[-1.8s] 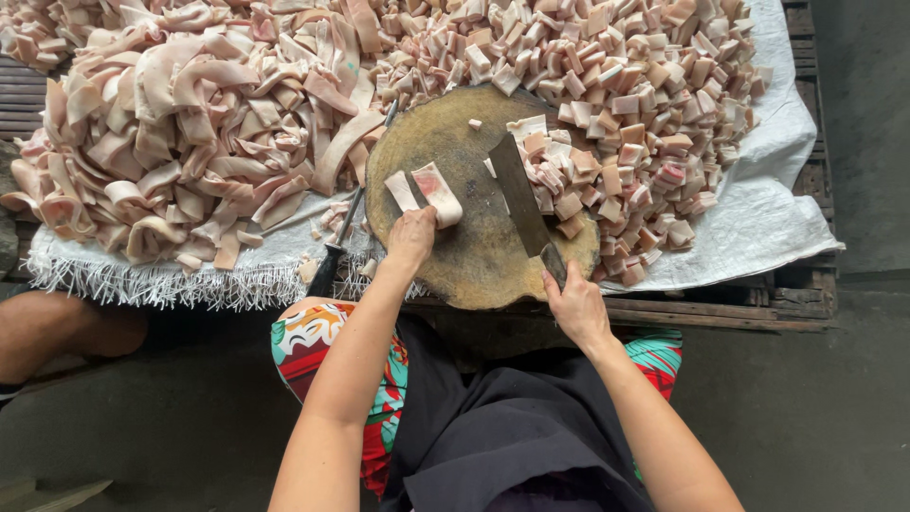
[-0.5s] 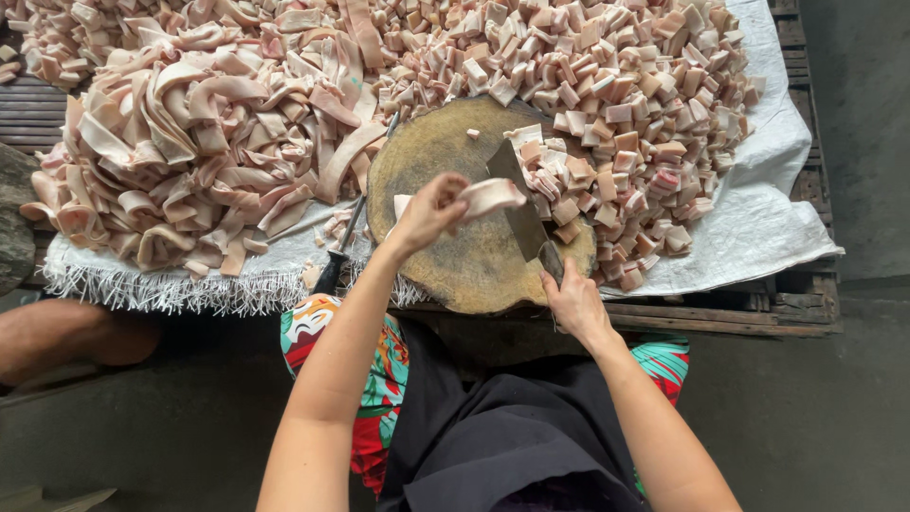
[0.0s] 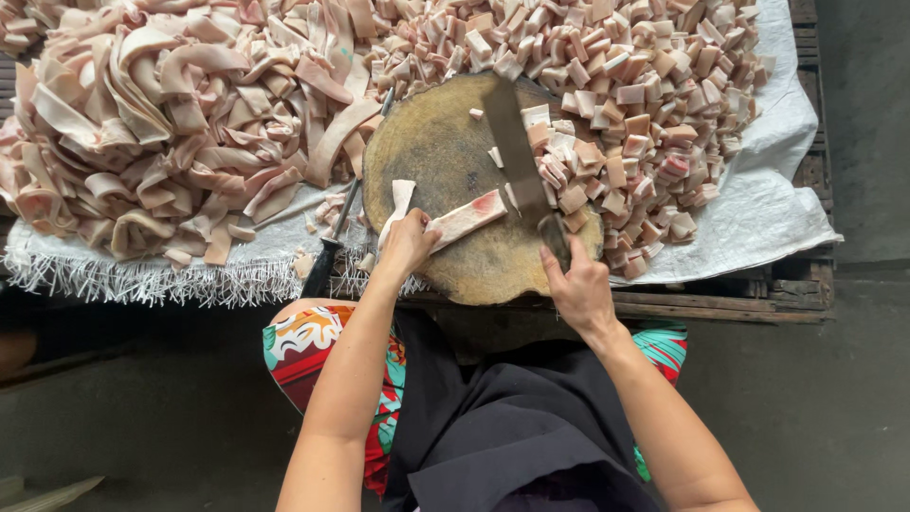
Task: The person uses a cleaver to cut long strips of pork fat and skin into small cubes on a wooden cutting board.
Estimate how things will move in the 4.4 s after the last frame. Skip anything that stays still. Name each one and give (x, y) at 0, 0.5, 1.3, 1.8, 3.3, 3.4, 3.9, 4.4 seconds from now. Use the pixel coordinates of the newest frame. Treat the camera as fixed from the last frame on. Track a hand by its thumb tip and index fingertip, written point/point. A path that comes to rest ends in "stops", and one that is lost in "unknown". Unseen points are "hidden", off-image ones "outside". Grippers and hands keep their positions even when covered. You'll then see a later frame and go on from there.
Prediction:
cleaver with dark handle: (523, 174) (498, 189) (532, 139) (495, 188) (493, 167) (478, 214) (521, 209) (515, 210)
short white pork skin strip: (397, 208) (397, 208) (397, 208) (397, 208) (397, 208) (397, 208) (461, 198) (486, 217)
left hand: (438, 233)/(424, 220) (439, 229)/(426, 227) (451, 226)/(438, 223) (453, 221)/(442, 223) (415, 199)/(407, 188) (406, 208)/(386, 192) (440, 206)/(455, 200) (470, 231)/(459, 210)
right hand: (544, 250)/(556, 245) (526, 246)/(542, 245) (549, 229)/(562, 229) (524, 253)/(540, 253) (524, 262)/(540, 259) (520, 290)/(534, 283) (549, 273)/(568, 271) (540, 273)/(560, 271)

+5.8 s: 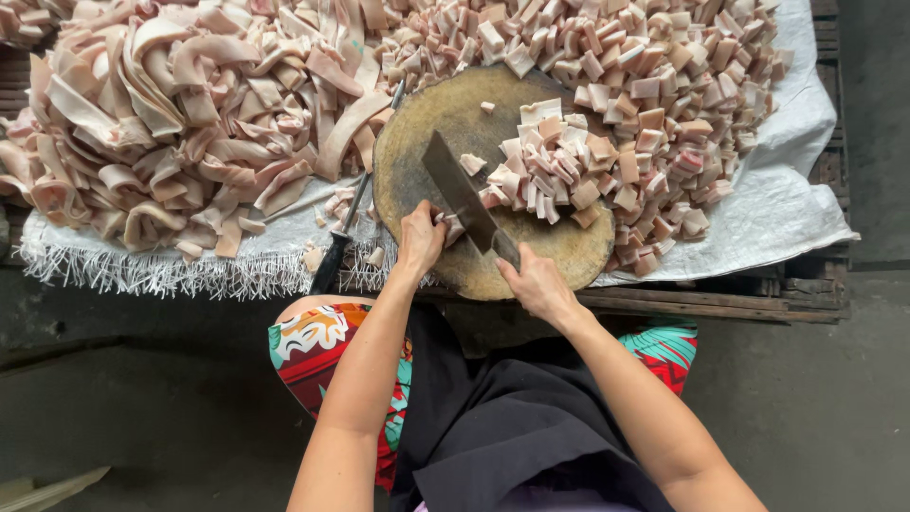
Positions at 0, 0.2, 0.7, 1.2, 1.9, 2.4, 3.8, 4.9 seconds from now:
cleaver with dark handle: (468, 203) (502, 195) (643, 190) (656, 117) (654, 45) (621, 191) outside (555, 117)
short white pork skin strip: (451, 226) (453, 207) hidden hidden hidden hidden hidden hidden
small heap of pork fat cubes: (552, 162) (552, 162) (568, 150) (598, 21) outside outside outside hidden
bunch of pale pink pork skin strips: (239, 199) (336, 155) (499, 255) (499, 255) (499, 255) (499, 255) hidden hidden
bunch of folded pale pork skin strips: hidden hidden hidden (359, 31) (359, 31) (359, 31) (359, 31) (339, 28)
left hand: (443, 218)/(437, 211) (447, 203)/(444, 199) (573, 225)/(548, 164) (580, 69)/(623, 25) outside (532, 113)/(512, 70) (518, 101)/(508, 60) (365, 58)/(314, 9)
right hand: (499, 261)/(519, 262) (531, 265)/(547, 263) (623, 263)/(638, 261) (633, 188)/(640, 195) (649, 123)/(653, 128) (662, 244)/(672, 229) (673, 71)/(689, 74) (567, 180)/(584, 179)

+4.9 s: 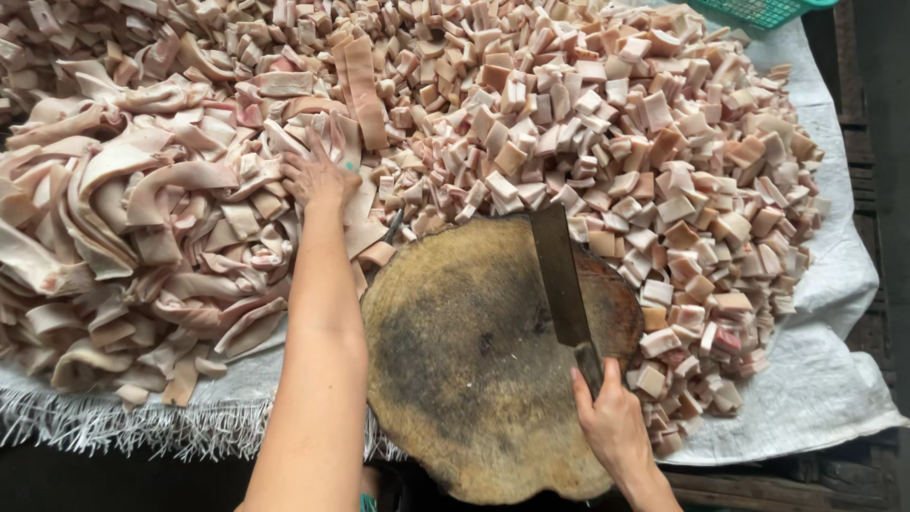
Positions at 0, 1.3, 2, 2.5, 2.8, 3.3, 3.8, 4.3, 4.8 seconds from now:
cleaver with dark handle: (564, 292) (559, 289) (573, 310) (576, 316) (576, 308) (566, 303) (561, 293) (555, 291) (561, 296)
bunch of folded pale pork skin strips: (330, 159) (421, 369) stops
bunch of tan pork skin strips: (361, 92) (361, 92) (332, 109) (322, 113) (338, 145) (362, 155) (359, 245) (380, 324) (429, 363)
left hand: (358, 179)/(306, 129) (441, 287)/(413, 257) (324, 58)/(309, 58) (333, 156)/(286, 85) (355, 195)/(297, 144) (342, 151)/(331, 134) (345, 267)/(336, 243) (404, 342)/(369, 285) (366, 186)/(321, 145)
right hand: (576, 375)/(595, 368) (571, 371)/(595, 361) (582, 398)/(607, 387) (583, 402)/(606, 389) (581, 392)/(610, 377) (573, 383)/(595, 377) (570, 373)/(594, 360) (566, 374)/(591, 365) (572, 379)/(599, 366)

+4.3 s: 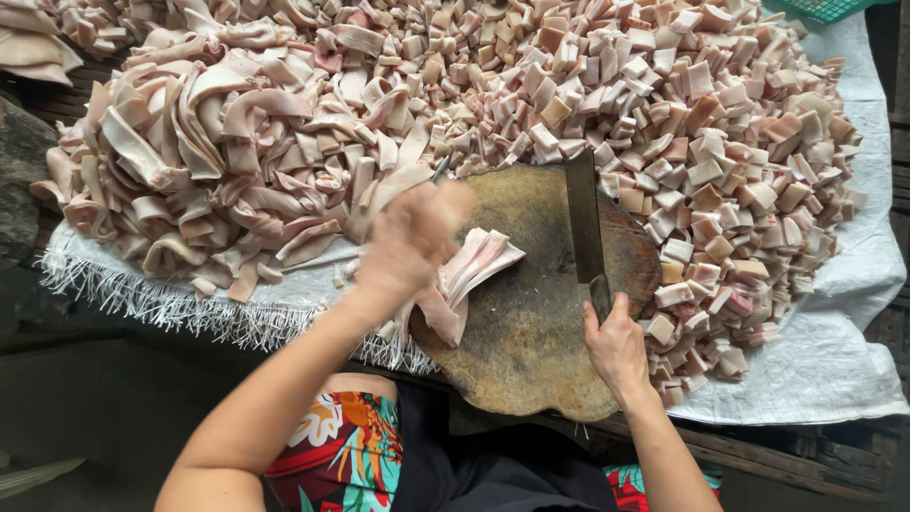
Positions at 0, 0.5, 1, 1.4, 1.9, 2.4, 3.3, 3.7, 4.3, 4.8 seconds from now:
cleaver with dark handle: (587, 230) (592, 238) (615, 272) (602, 253) (588, 236) (588, 234) (621, 303) (611, 286) (499, 145) (487, 150)
bunch of tan pork skin strips: (434, 220) (470, 253) stops
handful of cream pork skin strips: hidden hidden (372, 81) (362, 82) (408, 180) (459, 264) (440, 289) stops
handful of short pale pork skin strips: hidden hidden hidden hidden hidden hidden hidden (374, 97) (379, 95) (398, 144)
left hand: (449, 247)/(425, 193) (426, 126)/(390, 85) (395, 97)/(361, 56) (370, 101)/(373, 87) (397, 212)/(402, 159) (481, 311)/(476, 230) (402, 62)/(400, 64) (393, 132)/(367, 75) (391, 109)/(374, 92) (414, 166)/(399, 164)
right hand: (587, 304)/(611, 302) (592, 311)/(619, 305) (611, 349)/(634, 341) (600, 323)/(621, 321) (589, 307)/(613, 302) (589, 308)/(613, 305) (617, 381)/(642, 373) (612, 364)/(633, 358) (535, 222)/(549, 216) (514, 214)/(533, 207)

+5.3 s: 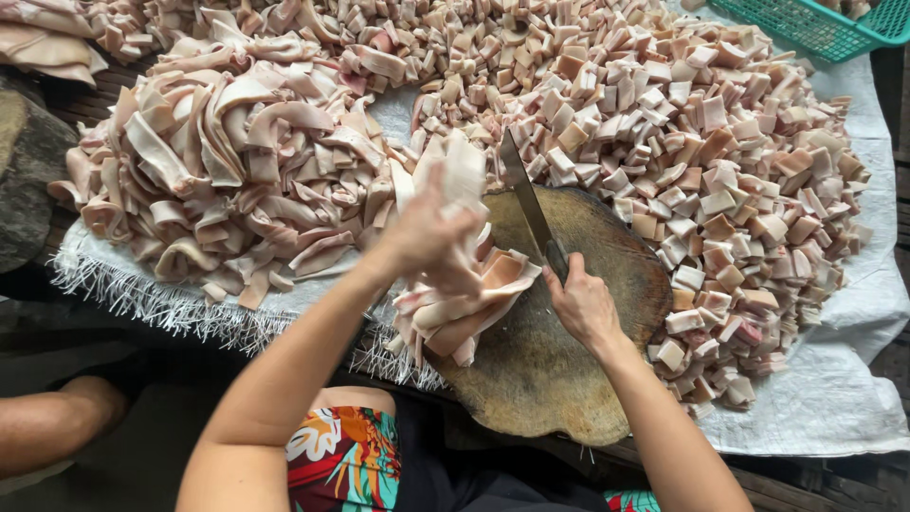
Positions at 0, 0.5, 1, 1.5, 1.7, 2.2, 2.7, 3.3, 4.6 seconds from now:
cleaver with dark handle: (530, 202) (506, 150) (498, 138) (492, 137) (496, 143) (496, 135) (506, 161) (610, 363) (663, 397)
handful of short pale pork skin strips: (452, 192) (475, 278) (475, 278) (475, 278) (475, 278) (475, 278) (475, 278) hidden hidden
handful of long pink-white pork strips: hidden hidden hidden hidden (406, 189) (434, 145) (362, 181) (490, 298) (496, 329)
left hand: (466, 218)/(447, 183) (450, 158)/(417, 110) (443, 153)/(439, 133) (393, 192)/(379, 182) (404, 158)/(392, 161) (441, 171)/(422, 149) (370, 186)/(356, 138) (521, 285)/(510, 246) (577, 352)/(563, 323)
right hand: (547, 268)/(569, 268) (525, 211)/(548, 209) (520, 199)/(544, 198) (513, 202)/(537, 202) (515, 204)/(537, 204) (517, 202)/(539, 201) (533, 228)/(547, 229) (610, 438)/(633, 434) (642, 469)/(648, 469)

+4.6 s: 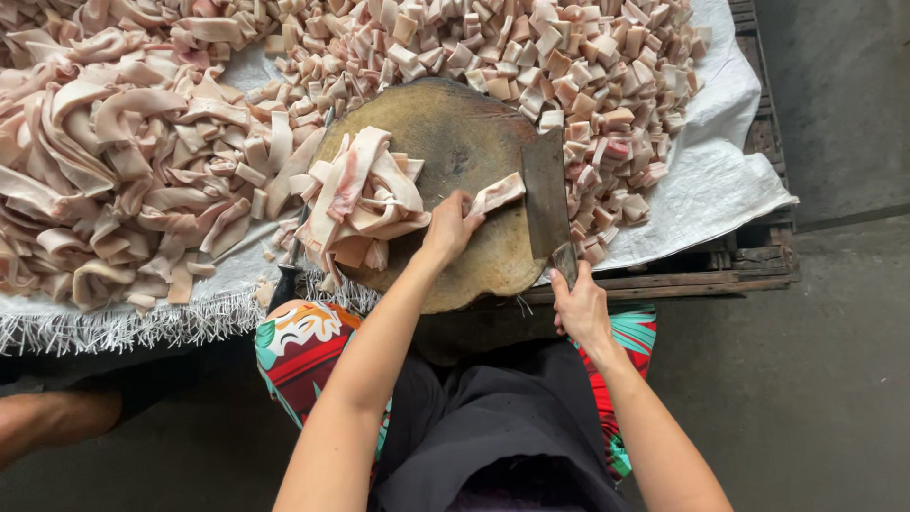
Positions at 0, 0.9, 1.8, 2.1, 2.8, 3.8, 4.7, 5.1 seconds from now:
cleaver with dark handle: (549, 208) (495, 162) (488, 171) (498, 125) (498, 142) (534, 170) (507, 149) (525, 81)
short pinkish pork skin strip: (496, 195) (485, 195) (477, 200) (477, 200) (455, 171) hidden hidden hidden
pork skin strip with red streak: (346, 188) (346, 188) (346, 188) (346, 188) (346, 188) (445, 104) (470, 194) (474, 190)
left hand: (483, 215)/(465, 197) (466, 216)/(465, 211) (467, 213)/(462, 210) (469, 210)/(463, 206) (454, 210)/(460, 179) (428, 123)/(433, 115) (432, 214)/(428, 211) (437, 207)/(436, 205)
right hand: (552, 272)/(562, 273) (516, 226)/(537, 215) (512, 236)/(531, 221) (524, 215)/(538, 202) (523, 228)/(535, 223) (539, 229)/(561, 216) (532, 216)/(553, 199) (542, 192)/(555, 191)

